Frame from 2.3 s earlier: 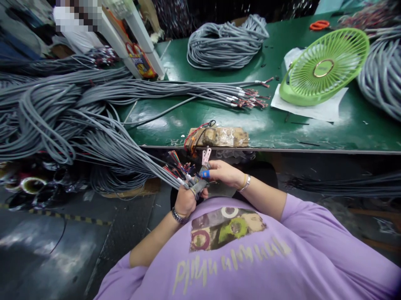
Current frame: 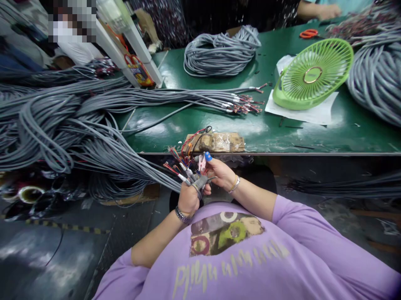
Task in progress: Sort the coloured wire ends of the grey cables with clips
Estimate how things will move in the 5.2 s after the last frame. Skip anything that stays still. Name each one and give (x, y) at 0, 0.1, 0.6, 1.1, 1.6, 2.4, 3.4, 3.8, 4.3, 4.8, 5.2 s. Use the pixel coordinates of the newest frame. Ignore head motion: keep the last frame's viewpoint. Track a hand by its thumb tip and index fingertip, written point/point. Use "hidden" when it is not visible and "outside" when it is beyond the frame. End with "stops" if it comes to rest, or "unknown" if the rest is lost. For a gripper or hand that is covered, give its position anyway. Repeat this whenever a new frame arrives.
bundle of grey cables: (122, 154) (120, 154) (118, 157) (122, 154) (120, 155) (121, 157) (120, 156) (118, 158) (116, 161) stops
left hand: (207, 176)/(206, 181) (207, 177)/(206, 182) (203, 177)/(203, 180) (205, 176)/(204, 181) (203, 180)/(204, 185) (204, 176)/(204, 181) (201, 175)/(200, 178) (202, 175)/(202, 179) (201, 176)/(202, 180) (196, 178)/(198, 181) (198, 176)/(198, 179)

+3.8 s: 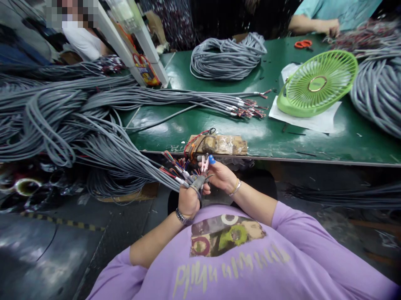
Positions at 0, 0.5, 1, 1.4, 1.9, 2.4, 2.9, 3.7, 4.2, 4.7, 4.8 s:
bundle of grey cables: (123, 154) (121, 157) (121, 156) (120, 159) (119, 161) (121, 159) (123, 159) (125, 157) (126, 157) (123, 159) (122, 160)
left hand: (205, 176)/(204, 180) (204, 177)/(204, 181) (198, 179)/(199, 182) (201, 176)/(200, 179) (202, 179)/(201, 182) (199, 186)/(200, 190) (215, 196)/(212, 201) (211, 191)/(210, 195) (205, 184)/(206, 189) (198, 185)/(199, 187) (197, 185)/(198, 186)
right hand: (209, 153)/(198, 160) (209, 154)/(202, 162) (208, 155)/(201, 162) (208, 155)/(199, 164) (210, 154)/(201, 163) (209, 175)/(206, 178) (199, 185)/(203, 184) (201, 186)/(203, 186) (205, 184)/(208, 184) stops

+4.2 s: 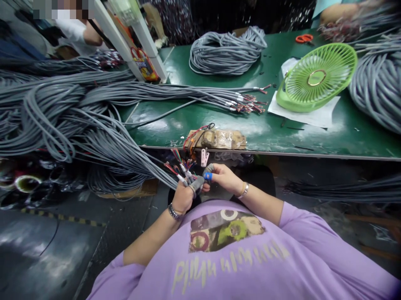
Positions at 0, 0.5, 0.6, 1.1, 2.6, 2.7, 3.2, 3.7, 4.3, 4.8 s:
left hand: (204, 178)/(205, 183) (197, 179)/(198, 180) (196, 178)/(197, 180) (203, 181)/(203, 185) (203, 172)/(205, 175) (204, 171)/(205, 174) (206, 173)/(206, 177) (202, 174)/(203, 178) (202, 170)/(202, 173) (201, 176)/(202, 178)
right hand: (203, 177)/(207, 177) (201, 176)/(203, 177) (201, 175)/(204, 176) (195, 178)/(202, 177) (208, 151)/(204, 162) (209, 149)/(204, 161) (209, 145)/(200, 157) (209, 148)/(200, 157) (206, 148)/(202, 155) (210, 148)/(202, 159)

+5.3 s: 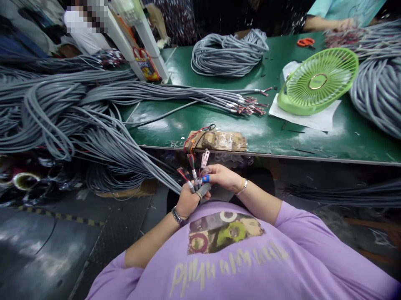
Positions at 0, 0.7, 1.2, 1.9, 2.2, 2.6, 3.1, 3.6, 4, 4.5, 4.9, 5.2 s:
left hand: (208, 185)/(208, 188) (205, 173)/(204, 177) (208, 173)/(207, 177) (200, 172)/(200, 174) (201, 170)/(201, 174) (202, 172)/(202, 177) (202, 184)/(203, 188) (205, 188)/(204, 192) (201, 185)/(201, 186) (200, 185)/(200, 186) (198, 181)/(197, 182) (196, 179)/(196, 182)
right hand: (201, 179)/(203, 178) (206, 148)/(200, 159) unknown

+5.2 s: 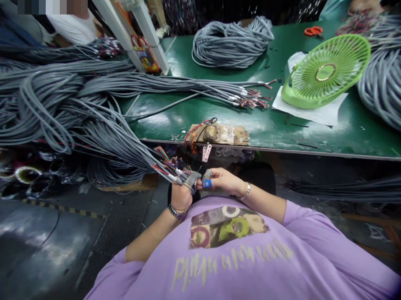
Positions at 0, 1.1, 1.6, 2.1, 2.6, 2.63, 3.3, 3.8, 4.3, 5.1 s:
left hand: (198, 173)/(197, 175) (201, 176)/(200, 179) (201, 176)/(201, 178) (203, 177)/(201, 179) (207, 180)/(206, 184) (205, 179)/(204, 182) (202, 176)/(201, 179) (200, 168)/(200, 172) (205, 163)/(204, 169) (200, 173)/(201, 176)
right hand: (204, 185)/(208, 182) (208, 175)/(209, 172) (206, 176)/(208, 173) (204, 177)/(207, 175) (208, 167)/(212, 169) (209, 165)/(213, 168) (204, 171)/(206, 172) (216, 146)/(208, 158) (210, 138)/(202, 149) (218, 145)/(213, 156)

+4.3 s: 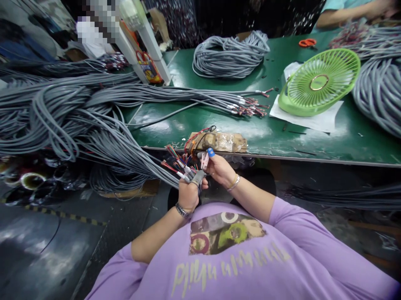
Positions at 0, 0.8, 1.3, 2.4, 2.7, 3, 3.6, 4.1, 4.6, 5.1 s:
bundle of grey cables: (125, 153) (123, 156) (118, 161) (113, 167) (112, 167) (123, 159) (121, 160) (125, 161) stops
left hand: (204, 171)/(203, 176) (199, 181)/(200, 183) (202, 184)/(204, 183) (140, 209)/(153, 209) (176, 192)/(182, 184) (199, 187)/(202, 191) (192, 184)/(194, 186) (203, 191)/(199, 193) (198, 192)/(196, 195) (205, 196)/(202, 199)
right hand: (208, 146)/(201, 157) (217, 152)/(212, 163) (211, 177)/(209, 175) (220, 178)/(217, 175) (198, 192)/(200, 196) (199, 186)/(203, 183) (198, 183)/(203, 184) (192, 189)/(199, 186) (205, 179)/(205, 174) (194, 192)/(200, 190)

